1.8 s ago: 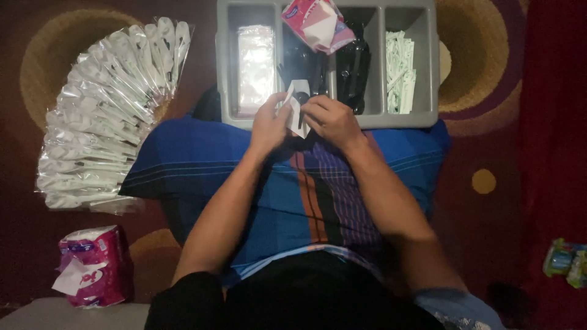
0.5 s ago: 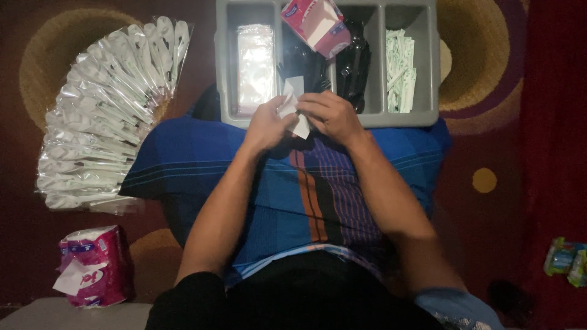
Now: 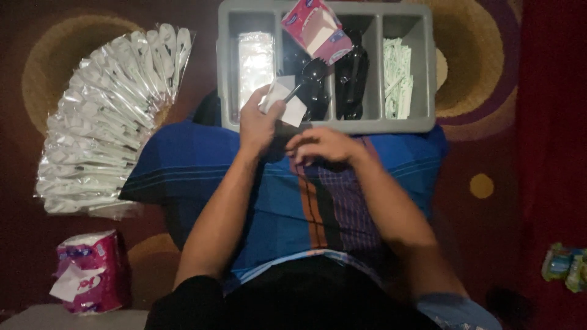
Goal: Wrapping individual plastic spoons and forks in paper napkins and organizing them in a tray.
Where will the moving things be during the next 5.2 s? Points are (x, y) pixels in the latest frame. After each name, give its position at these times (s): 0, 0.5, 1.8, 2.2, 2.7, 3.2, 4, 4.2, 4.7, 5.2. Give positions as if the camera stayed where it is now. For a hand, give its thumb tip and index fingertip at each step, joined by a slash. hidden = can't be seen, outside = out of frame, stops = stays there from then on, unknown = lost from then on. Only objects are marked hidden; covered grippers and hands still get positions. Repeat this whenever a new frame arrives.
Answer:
black plastic spork: (301, 84) (299, 73) (309, 84) (307, 83) (309, 83) (312, 95) (301, 96) (301, 96) (307, 102) (308, 103)
white paper napkin: (285, 101) (283, 99) (305, 86) (310, 86) (309, 95) (315, 94) (307, 93) (306, 92) (315, 96) (316, 96)
left hand: (287, 103)/(274, 84) (279, 98)/(264, 82) (287, 105)/(277, 86) (290, 103)/(278, 88) (293, 107)/(283, 91) (295, 110)/(285, 95) (292, 107)/(278, 90) (291, 107)/(276, 89) (300, 113)/(287, 94) (297, 116)/(289, 100)
right hand: (297, 153)/(293, 151) (316, 131)/(308, 98) (351, 99)/(340, 67) (351, 98)/(339, 65) (351, 92)/(337, 62) (358, 86)/(347, 60) (309, 116)/(312, 88) (310, 118)/(319, 80) (309, 112)/(321, 79) (314, 109)/(322, 81)

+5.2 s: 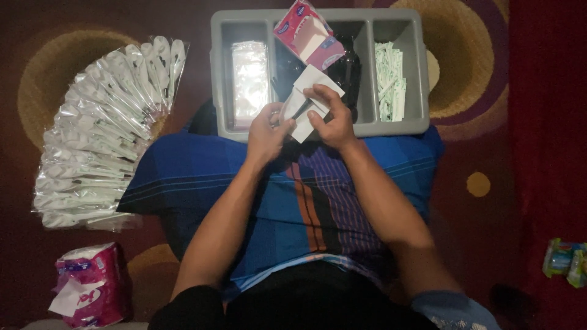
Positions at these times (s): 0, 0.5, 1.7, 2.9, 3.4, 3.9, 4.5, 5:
black plastic spork: (302, 108) (301, 117) hidden hidden hidden (298, 136) hidden hidden
white paper napkin: (310, 102) (307, 103) (301, 108) (300, 112) (291, 111) (304, 122) (302, 119) (298, 123)
left hand: (292, 121)/(284, 106) (291, 109)/(282, 103) (289, 118)/(296, 111) (292, 116)/(280, 103) (286, 110)/(282, 110) (298, 120)/(292, 118) (296, 120)/(296, 113) (301, 118)/(298, 113)
right hand: (308, 114)/(315, 87) (307, 117)/(313, 90) (293, 142)/(293, 125) (291, 148)/(293, 144) (306, 142)/(300, 140) (309, 107)/(307, 107) (299, 117)/(303, 115) (301, 121)/(304, 118)

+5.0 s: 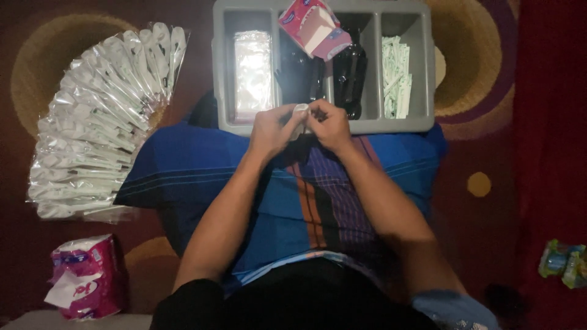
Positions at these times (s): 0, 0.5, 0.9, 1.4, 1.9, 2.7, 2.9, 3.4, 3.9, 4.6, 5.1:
black plastic spork: hidden (292, 119) (286, 116) (283, 113) (277, 110) (284, 119) (289, 123) (303, 102) (312, 95) (317, 91) (316, 89)
white paper napkin: (300, 118) (290, 112) (283, 114) (278, 111) (275, 113) (282, 121) (286, 124) (302, 98) (313, 89) (319, 85) (318, 85)
left hand: (304, 113)/(300, 108) (279, 92)/(282, 97) (261, 85)/(265, 87) (258, 83)/(263, 85) (260, 84)/(264, 86) (274, 89)/(275, 98) (281, 91)/(283, 101) (289, 104)/(286, 97) (297, 109)/(294, 104) (298, 112)/(299, 109) (300, 116)/(299, 110)
right hand: (303, 116)/(306, 114) (297, 127)/(298, 117) (301, 122)/(301, 115) (296, 125)/(299, 121) (287, 132)/(290, 133) (287, 141)/(287, 100) (289, 145)/(288, 104) (296, 126)/(309, 81) (298, 119)/(322, 75) (298, 114)/(327, 70) (304, 109)/(328, 68)

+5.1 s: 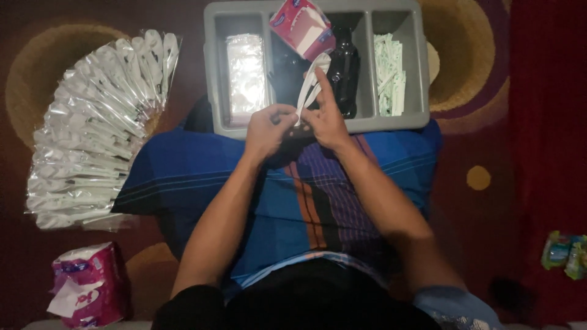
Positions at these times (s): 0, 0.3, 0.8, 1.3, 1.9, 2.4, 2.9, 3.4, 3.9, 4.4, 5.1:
black plastic spork: (311, 90) (310, 93) (311, 92) (310, 93) (308, 92) (303, 92) (261, 69) hidden hidden hidden hidden
white paper napkin: (313, 85) (312, 87) (311, 84) (311, 87) (308, 86) (305, 84) (261, 62) (192, 52) (170, 49) stops
left hand: (295, 118)/(295, 112) (297, 118)/(295, 114) (294, 121)/(292, 118) (300, 124)/(291, 114) (296, 120)/(295, 117) (291, 117)/(292, 113) (260, 103)/(261, 107) (207, 90)/(216, 96) (198, 86)/(209, 84) stops
right hand: (299, 111)/(322, 68) (301, 109)/(320, 69) (302, 109)/(318, 71) (303, 110)/(320, 73) (297, 114)/(315, 74) (293, 117)/(315, 71) (315, 106)/(332, 66) (259, 121)/(251, 113) (245, 104)/(240, 87) (243, 93)/(245, 93) (246, 91)/(248, 89)

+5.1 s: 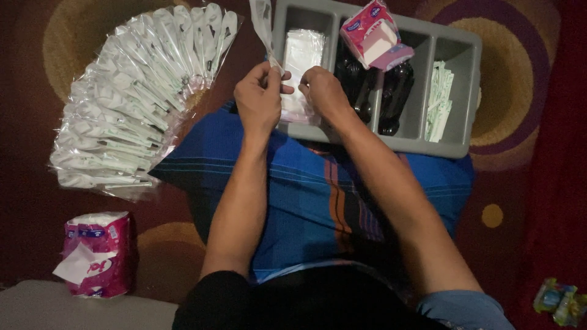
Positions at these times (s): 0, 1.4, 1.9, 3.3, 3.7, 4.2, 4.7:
white paper napkin: (264, 29) (293, 34) (351, 55) (359, 63) (373, 82) (391, 111) (392, 116)
clear plastic sleeve: (302, 77) (314, 87) (348, 114) (350, 123) (403, 97) (426, 104) (425, 98)
left hand: (274, 72)/(283, 70) (295, 80)/(300, 81) (343, 101)/(341, 98) (345, 107)/(345, 103) (348, 118)/(350, 113) (351, 133)/(351, 131) (349, 133)/(350, 131)
right hand: (301, 86)/(303, 84) (326, 88)/(326, 82) (360, 115)/(354, 101) (353, 128)/(360, 103) (406, 104)/(427, 89) (436, 104)/(462, 90) (428, 105)/(447, 91)

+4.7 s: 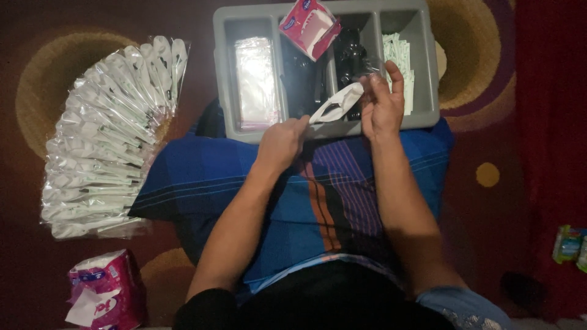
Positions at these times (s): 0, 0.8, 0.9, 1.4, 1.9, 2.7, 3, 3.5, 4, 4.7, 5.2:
black plastic spork: (333, 107) (332, 105) (332, 105) (330, 105) (328, 104) (326, 97) (325, 94) (323, 89) (332, 102) stops
white paper napkin: (338, 102) (337, 100) (337, 100) (334, 99) (332, 98) (330, 90) (329, 88) (325, 83) (336, 96) stops
clear plastic sleeve: (370, 76) (365, 85) (363, 86) (354, 90) (345, 90) (338, 81) (335, 79) (335, 73) (344, 90) (343, 90) (341, 86)
left hand: (303, 128)/(303, 126) (298, 126)/(304, 111) (298, 120)/(305, 115) (297, 121)/(305, 114) (294, 121)/(303, 113) (300, 127)/(304, 117) (303, 122)/(304, 119) (303, 119)/(303, 112) (306, 128)/(309, 120) (310, 127)/(310, 124) (309, 125)/(310, 119)
right hand: (373, 82)/(389, 63) (365, 86)/(371, 68) (363, 85)/(369, 69) (364, 83)/(361, 78) (353, 89)/(358, 74) (332, 99)/(366, 58) (326, 100)/(364, 61) (353, 83)/(337, 88) (354, 83)/(339, 69) (342, 89)/(328, 78) (338, 92)/(329, 80)

